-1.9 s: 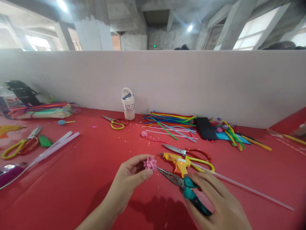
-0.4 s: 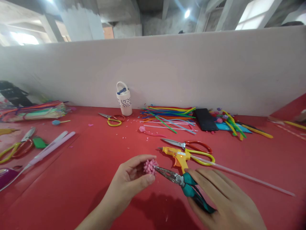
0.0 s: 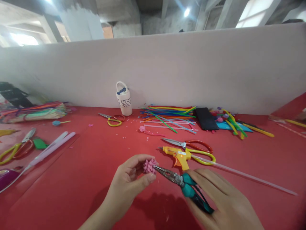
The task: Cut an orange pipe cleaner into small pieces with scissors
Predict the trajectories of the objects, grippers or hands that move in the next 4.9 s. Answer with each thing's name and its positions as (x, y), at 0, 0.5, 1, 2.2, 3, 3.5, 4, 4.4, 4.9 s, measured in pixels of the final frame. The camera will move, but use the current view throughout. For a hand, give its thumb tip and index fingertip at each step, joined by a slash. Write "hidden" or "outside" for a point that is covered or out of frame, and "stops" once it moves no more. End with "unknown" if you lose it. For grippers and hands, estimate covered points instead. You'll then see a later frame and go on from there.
left hand: (155, 174)/(153, 160) (155, 174)/(153, 160) (155, 172)/(153, 159) (155, 173)/(153, 159) (154, 170)/(152, 158) (150, 165)/(150, 157) (149, 168)/(148, 158) stops

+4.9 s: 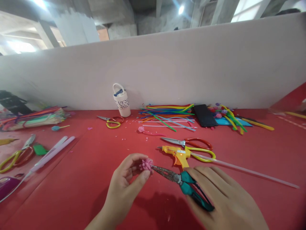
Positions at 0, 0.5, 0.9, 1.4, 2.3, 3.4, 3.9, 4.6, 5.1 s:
teal-handled needle-nose pliers: (183, 180) (182, 181) (182, 182) (182, 182) (181, 187) (181, 182) (180, 181) (179, 178) (185, 178)
right hand: (193, 187)/(187, 172) (192, 185)/(187, 173) (193, 185)/(185, 174) (193, 186)/(184, 176) (186, 198)/(184, 199) (191, 188)/(184, 176) (191, 187)/(182, 176) (188, 184)/(183, 167) (194, 182)/(188, 171)

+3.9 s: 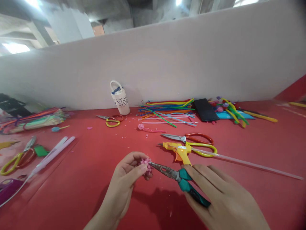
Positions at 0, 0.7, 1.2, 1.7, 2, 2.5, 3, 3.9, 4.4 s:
teal-handled needle-nose pliers: (181, 177) (180, 174) (185, 175) (184, 175) (184, 176) (183, 176) (184, 174) (183, 176) (183, 182)
left hand: (148, 164)/(149, 161) (148, 163)/(148, 160) (148, 164)/(147, 154) (150, 165)/(149, 157) (150, 167)/(148, 159) (150, 165)/(149, 160) (148, 163)/(146, 152) (150, 167)/(149, 157) (152, 169)/(150, 160)
right hand: (191, 183)/(183, 172) (189, 180)/(183, 164) (195, 178)/(189, 167) (194, 179)/(186, 170) (195, 180)/(186, 170) (193, 182)/(187, 168) (194, 179)/(187, 166) (193, 179)/(184, 169) (188, 194)/(185, 197)

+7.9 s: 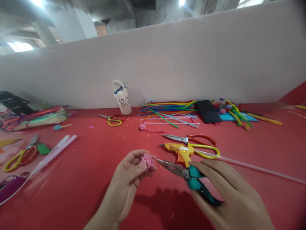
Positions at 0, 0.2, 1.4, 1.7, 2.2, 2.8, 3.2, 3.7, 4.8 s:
teal-handled needle-nose pliers: (189, 175) (189, 175) (188, 177) (186, 178) (186, 178) (185, 184) (186, 181) stops
left hand: (148, 162)/(148, 153) (150, 165)/(151, 155) (147, 164)/(147, 156) (149, 164)/(147, 157) (152, 167)/(149, 159) (152, 169)/(148, 161) (150, 167)/(149, 159) stops
right hand: (195, 181)/(192, 165) (196, 181)/(190, 166) (193, 184)/(188, 172) (193, 184)/(187, 173) (196, 183)/(187, 172) (188, 195)/(186, 194) (191, 190)/(182, 181) (193, 187)/(185, 174) (193, 186)/(188, 168)

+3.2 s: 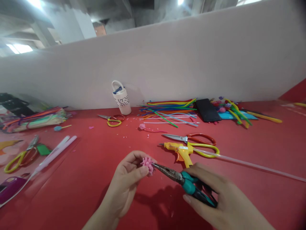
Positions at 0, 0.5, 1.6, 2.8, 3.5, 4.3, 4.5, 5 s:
right hand: (190, 189)/(181, 180) (192, 186)/(184, 174) (192, 185)/(187, 167) (193, 182)/(186, 172) (194, 184)/(187, 172) (195, 182)/(189, 166) stops

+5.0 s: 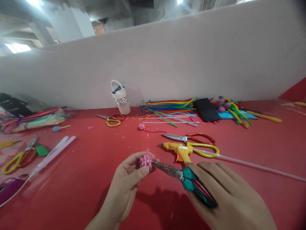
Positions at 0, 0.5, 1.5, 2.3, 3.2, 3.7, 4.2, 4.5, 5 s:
left hand: (151, 165)/(149, 154) (152, 167)/(152, 156) (147, 168)/(152, 162) (149, 166)/(151, 159) (149, 166)/(150, 161) (149, 164)/(149, 158) (150, 165)/(150, 158) (150, 166)/(151, 160) (151, 166)/(151, 157)
right hand: (194, 183)/(188, 167) (195, 184)/(188, 168) (193, 183)/(185, 173) (190, 186)/(182, 172) (189, 185)/(181, 169) (193, 181)/(185, 171) (194, 182)/(184, 173) (192, 186)/(184, 168) (193, 182)/(186, 169)

